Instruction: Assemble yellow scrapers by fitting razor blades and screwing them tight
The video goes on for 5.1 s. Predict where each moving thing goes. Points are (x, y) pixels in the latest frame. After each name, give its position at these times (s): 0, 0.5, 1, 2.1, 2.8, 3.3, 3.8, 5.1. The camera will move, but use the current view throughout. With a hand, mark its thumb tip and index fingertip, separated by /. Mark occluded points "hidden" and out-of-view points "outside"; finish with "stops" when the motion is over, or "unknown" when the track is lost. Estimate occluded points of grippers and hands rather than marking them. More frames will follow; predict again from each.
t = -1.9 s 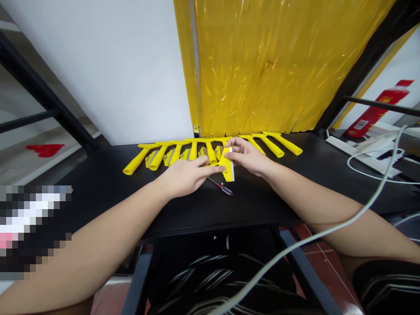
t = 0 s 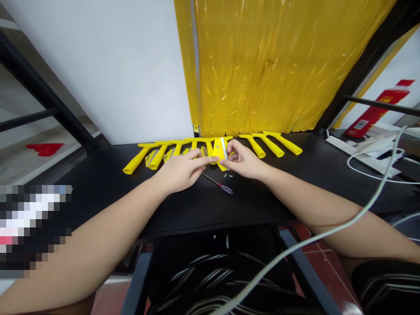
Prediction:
yellow plastic scraper: (206, 158) (208, 160) (209, 163) (191, 164) (193, 169) (194, 171) (190, 165) (188, 163)
small screwdriver: (220, 186) (220, 186) (220, 186) (220, 186) (220, 186) (220, 186) (220, 184) (226, 160)
left hand: (204, 167)/(216, 160) (204, 170)/(219, 165) (204, 172)/(220, 172) (202, 157)/(202, 140) (205, 164)/(205, 148) (208, 165)/(205, 151) (201, 158)/(197, 145) (198, 158)/(194, 144)
right hand: (219, 165)/(229, 155) (218, 162)/(223, 158) (219, 166)/(223, 161) (225, 163)/(229, 162) (222, 158)/(223, 159) (220, 161)/(225, 158) (223, 191)/(230, 184) (232, 163)/(238, 164)

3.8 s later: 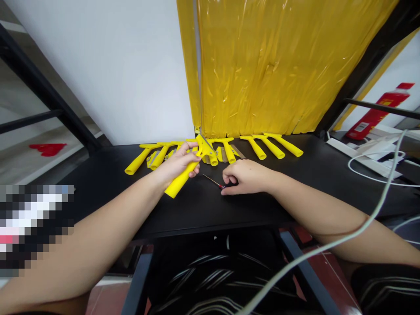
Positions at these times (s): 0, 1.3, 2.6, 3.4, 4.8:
small screwdriver: (220, 186) (227, 161) (229, 151) stops
right hand: (224, 193)/(231, 186) (233, 165)/(239, 165) (231, 153)/(232, 155) (230, 155)/(234, 157) (232, 149)/(236, 161)

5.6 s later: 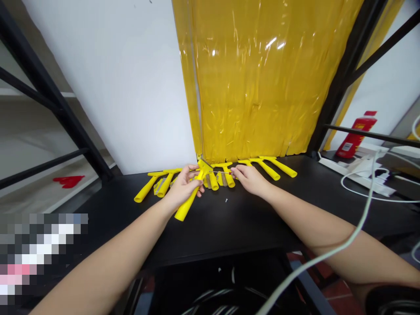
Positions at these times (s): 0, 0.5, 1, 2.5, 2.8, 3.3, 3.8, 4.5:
yellow plastic scraper: (196, 187) (199, 179) (198, 184) (192, 204) (192, 207) (194, 206) (186, 194) (197, 189)
small screwdriver: (230, 173) (227, 160) (230, 166) (236, 182) (226, 199) (231, 190) (227, 197) (230, 184)
small silver screw: (226, 200) (226, 200) (226, 200) (226, 200) (214, 211) (216, 209) (217, 207) (235, 197)
left hand: (205, 182)/(197, 170) (206, 170)/(203, 160) (205, 176)/(199, 166) (205, 202)/(206, 190) (202, 210)/(205, 201) (209, 204)/(208, 198) (203, 181)/(197, 176) (207, 189)/(210, 188)
right hand: (231, 170)/(236, 179) (229, 156)/(232, 160) (230, 168)/(234, 172) (241, 195)/(239, 196) (229, 201)/(226, 204) (231, 193)/(232, 195) (229, 201)/(225, 201) (231, 183)/(232, 183)

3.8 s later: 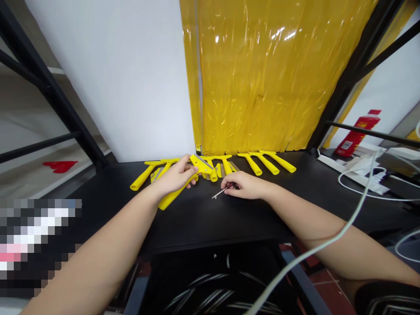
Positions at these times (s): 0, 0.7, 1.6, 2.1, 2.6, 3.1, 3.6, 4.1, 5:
yellow plastic scraper: (184, 183) (195, 179) (197, 181) (196, 179) (195, 184) (200, 188) (205, 195) (206, 195) (198, 185)
small screwdriver: (225, 188) (229, 175) (231, 175) (232, 171) (235, 185) (237, 169) (232, 171) stops
small silver screw: (215, 198) (234, 188) (234, 188) (234, 188) hidden hidden hidden hidden hidden
left hand: (202, 171)/(196, 166) (205, 179)/(209, 179) (206, 182)/(213, 182) (207, 179)/(211, 180) (206, 169)/(204, 167) (213, 177)/(209, 175) (220, 183)/(217, 180) (219, 183)/(215, 180) (206, 172)/(204, 170)
right hand: (227, 192)/(223, 192) (230, 174)/(232, 175) (232, 176)/(233, 177) (234, 174)/(233, 178) (236, 190)/(236, 193) (226, 177)/(230, 178) (221, 179)/(221, 177) (220, 179)/(224, 174) (230, 178)/(228, 174)

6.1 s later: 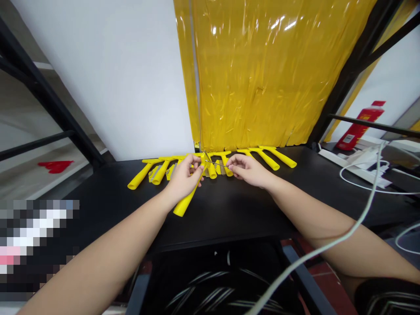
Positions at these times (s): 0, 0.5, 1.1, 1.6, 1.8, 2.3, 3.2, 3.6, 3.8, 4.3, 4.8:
right hand: (226, 169)/(228, 167) (227, 171)/(231, 166) (226, 170)/(231, 166) (225, 169)/(230, 166) (227, 162)/(231, 171) (229, 159)/(231, 171) (228, 168)/(233, 166) (228, 167)/(234, 167) (230, 159)/(232, 172) stops

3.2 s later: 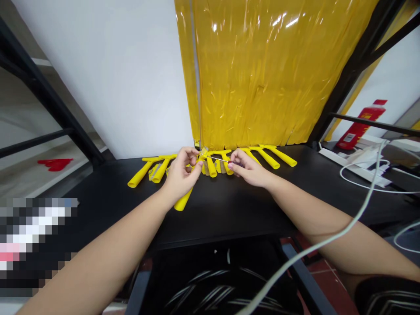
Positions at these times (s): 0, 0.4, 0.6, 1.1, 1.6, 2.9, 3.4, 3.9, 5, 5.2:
yellow plastic scraper: (192, 181) (193, 182) (193, 182) (193, 181) (193, 181) (209, 175) (234, 160) (238, 160) (250, 156) (249, 156)
small screwdriver: (230, 162) (230, 163) (231, 164) (231, 163) (230, 164) (218, 190) stops
left hand: (202, 164)/(199, 155) (201, 164)/(201, 158) (202, 164)/(202, 159) (203, 164)/(203, 160) (203, 163)/(202, 159) (206, 163)/(187, 152) (209, 173)/(197, 157) (213, 179)/(213, 171) (248, 168)/(250, 171) (246, 167)/(248, 169)
right hand: (228, 166)/(233, 165) (227, 165)/(233, 165) (230, 157)/(232, 170) (229, 158)/(232, 172) (228, 159)/(234, 172) (213, 189)/(213, 176) (237, 164)/(236, 160) (236, 163)/(238, 161) (253, 162)/(252, 159) (253, 162)/(252, 159)

